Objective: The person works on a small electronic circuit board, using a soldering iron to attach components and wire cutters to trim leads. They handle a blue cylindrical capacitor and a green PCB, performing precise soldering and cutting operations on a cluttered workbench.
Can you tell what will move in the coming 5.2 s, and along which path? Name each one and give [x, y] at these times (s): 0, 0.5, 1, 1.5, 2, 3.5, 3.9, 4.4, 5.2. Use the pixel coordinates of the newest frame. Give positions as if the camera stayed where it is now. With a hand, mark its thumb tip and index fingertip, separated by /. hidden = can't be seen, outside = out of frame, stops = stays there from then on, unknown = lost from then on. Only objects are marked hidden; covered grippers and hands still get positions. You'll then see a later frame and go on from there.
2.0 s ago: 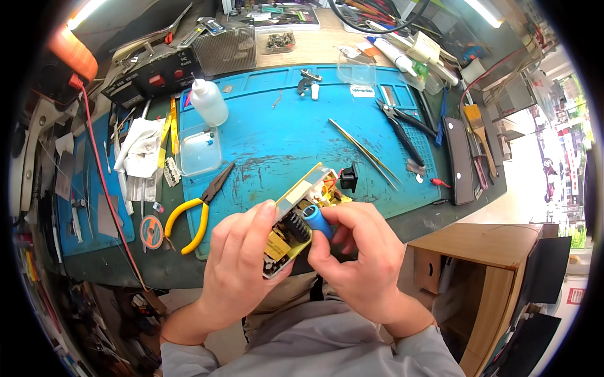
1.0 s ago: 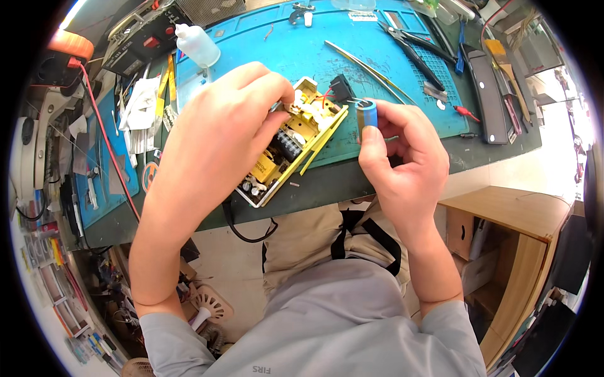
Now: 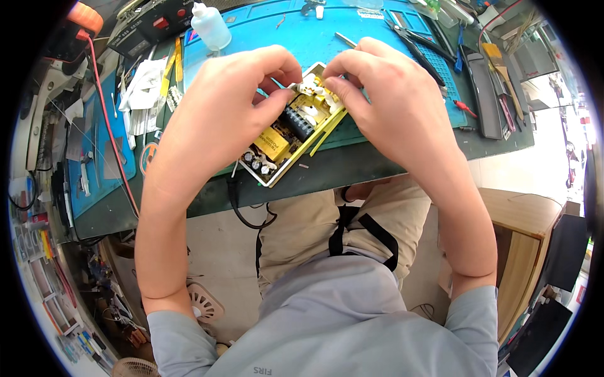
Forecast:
power supply circuit board: [293, 125] [289, 123] [289, 121] [283, 118] [289, 121] [291, 133] [299, 137] [318, 130] [321, 134]
blue cylindrical capacitor: [376, 103] [366, 111] [379, 102] [385, 93] [389, 93] [394, 60] [401, 55] stops
black wire cutters: [418, 45] [418, 45] [418, 45] [418, 45] [418, 45] [418, 45] [418, 45] [435, 41] [399, 103]
left hand: [284, 94]/[288, 78] [290, 89]/[291, 71] [288, 86]/[292, 68] [283, 86]/[282, 72] [289, 90]/[285, 77] [281, 191]/[243, 130] [292, 197]/[247, 140] [335, 204]/[278, 129] [319, 183]/[297, 118]
right hand: [334, 77]/[338, 70] [340, 97]/[341, 89] [377, 105]/[377, 84] [380, 103]/[390, 82] [390, 104]/[396, 79] [404, 77]/[409, 64] [462, 83]/[469, 69] [441, 69]/[440, 35] [410, 129]/[411, 72]

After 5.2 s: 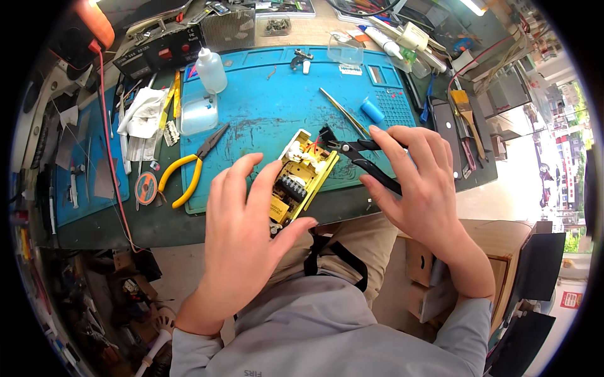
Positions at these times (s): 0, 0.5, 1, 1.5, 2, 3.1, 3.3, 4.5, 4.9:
blue cylindrical capacitor: [373, 112] [373, 112] [373, 112] [373, 112] [373, 112] [373, 112] [373, 112] [306, 173] [300, 170]
black wire cutters: [364, 157] [347, 167] [344, 162] [345, 164] [360, 161] [400, 126] stops
left hand: [293, 222]/[279, 168] [297, 205]/[282, 165] [298, 204]/[284, 165] [301, 192]/[280, 168] [285, 166]/[275, 159] [275, 162]/[279, 146] [272, 160]/[277, 147] [276, 163]/[272, 156] [278, 164]/[272, 158]
right hand: [373, 178]/[377, 132] [359, 188]/[360, 140] [357, 183]/[356, 134] [355, 185]/[356, 138] [365, 179]/[375, 137] [407, 125]/[406, 113] [382, 121]/[387, 104] [320, 178]/[316, 163] [313, 183]/[308, 161]

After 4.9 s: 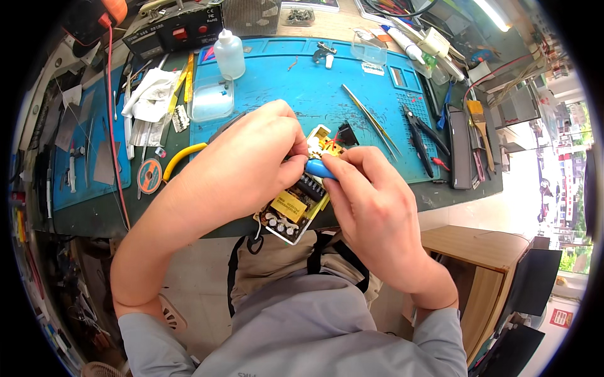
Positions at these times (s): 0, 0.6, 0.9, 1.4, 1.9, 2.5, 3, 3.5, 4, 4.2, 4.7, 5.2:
power supply circuit board: [305, 186] [308, 188] [309, 187] [310, 182] [313, 186] [323, 191] stops
blue cylindrical capacitor: [320, 169] [320, 172] [321, 170] [318, 171] [325, 174] [329, 180] [326, 179] [329, 186] [330, 188] [328, 186] [326, 185] [319, 180]
left hand: [296, 160]/[290, 153] [298, 161]/[292, 154] [298, 162]/[292, 155] [306, 229]/[290, 151] [315, 236]/[283, 170] [322, 238]/[302, 197] [318, 238]/[300, 201] [322, 237]/[301, 201] [322, 237]/[299, 202] [321, 238]/[299, 202] [319, 239]/[298, 203] [309, 235]/[313, 191]
right hand: [332, 183]/[329, 159] [328, 189]/[331, 165] [326, 184]/[331, 164] [323, 186]/[330, 171] [332, 189]/[333, 170] [337, 195]/[332, 174] [338, 197]/[331, 172] [340, 201]/[336, 175] [339, 205]/[335, 179] [338, 204]/[333, 176] [341, 204]/[331, 177] [344, 205]/[329, 172]

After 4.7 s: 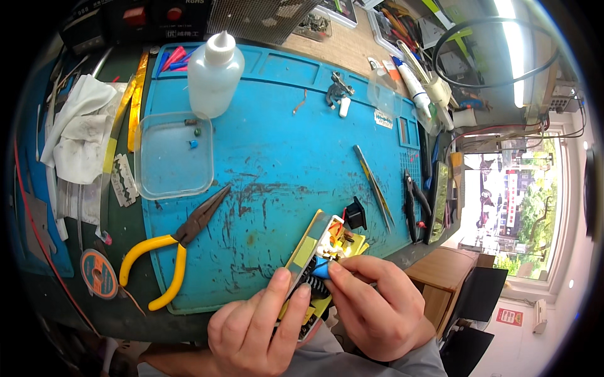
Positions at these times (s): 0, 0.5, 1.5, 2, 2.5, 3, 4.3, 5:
power supply circuit board: [317, 273] [315, 271] [316, 269] [313, 265] [306, 269] [310, 265] [324, 287] [324, 287]
blue cylindrical capacitor: [324, 269] [317, 264] [320, 265] [323, 264] [320, 260] [326, 262] [351, 321] [347, 319]
left hand: [311, 315]/[293, 288] [297, 308]/[309, 276] [303, 309]/[313, 275] [297, 304]/[303, 267] [295, 292]/[291, 283] [299, 294]/[301, 272] [331, 323]/[340, 320] [327, 319]/[334, 317]
right hand: [335, 282]/[335, 266] [340, 285]/[333, 262] [335, 280]/[334, 260] [328, 276]/[332, 260] [323, 269]/[336, 245] [327, 276]/[337, 259] [357, 314]/[338, 299] [352, 318]/[339, 301]

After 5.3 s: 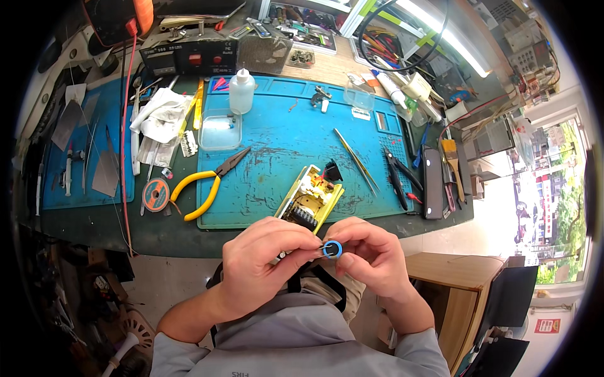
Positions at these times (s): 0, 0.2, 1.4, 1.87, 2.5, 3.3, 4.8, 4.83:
power supply circuit board: [306, 209] [306, 209] [306, 217] [306, 216] [306, 213] [302, 206] [307, 228] [306, 229]
blue cylindrical capacitor: [332, 250] [331, 244] [316, 213] [316, 214] [314, 214] [318, 215] [309, 230] [308, 230]
left hand: [315, 250]/[314, 240] [307, 243]/[306, 229] [324, 278]/[295, 235] [323, 279]/[294, 236] [323, 275]/[294, 233] [317, 256]/[305, 218] [307, 283]/[294, 242] [307, 283]/[294, 242]
right hand: [338, 262]/[328, 238] [335, 254]/[328, 230] [325, 226]/[321, 206] [323, 228]/[319, 208] [323, 226]/[320, 207] [328, 227]/[322, 207] [318, 248]/[315, 218] [317, 247]/[315, 217]

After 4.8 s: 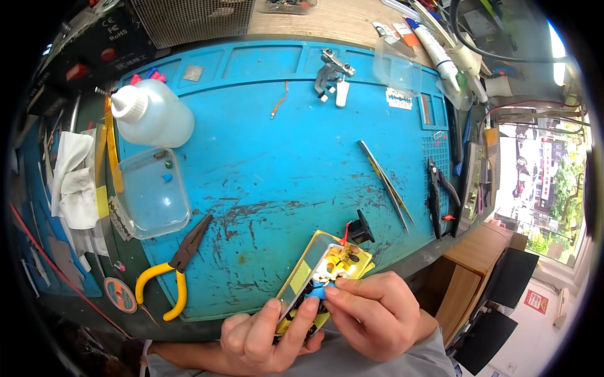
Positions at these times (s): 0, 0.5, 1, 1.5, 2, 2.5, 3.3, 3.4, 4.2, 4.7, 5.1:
power supply circuit board: [316, 286] [320, 283] [321, 284] [319, 283] [315, 279] [312, 277] [305, 275] [290, 281] [287, 333] [292, 334] [294, 334]
blue cylindrical capacitor: [319, 292] [321, 290] [325, 291] [322, 290] [317, 283] [318, 276] [313, 268] [288, 263] hidden hidden hidden
left hand: [319, 332]/[301, 300] [322, 332]/[307, 298] [321, 332]/[308, 299] [320, 334]/[305, 298] [322, 328]/[303, 290] [303, 305]/[304, 278] [296, 301]/[302, 272] [281, 315]/[269, 264] [225, 359]/[278, 296] [232, 358]/[280, 298] [227, 352]/[289, 305]
right hand: [331, 304]/[328, 286] [336, 302]/[335, 286] [333, 297]/[337, 285] [331, 300]/[332, 283] [339, 310]/[334, 279] [331, 288]/[331, 277] [365, 288]/[375, 278] [399, 283]/[420, 280] [355, 326]/[325, 284] [357, 329]/[330, 296] [355, 327]/[332, 293]

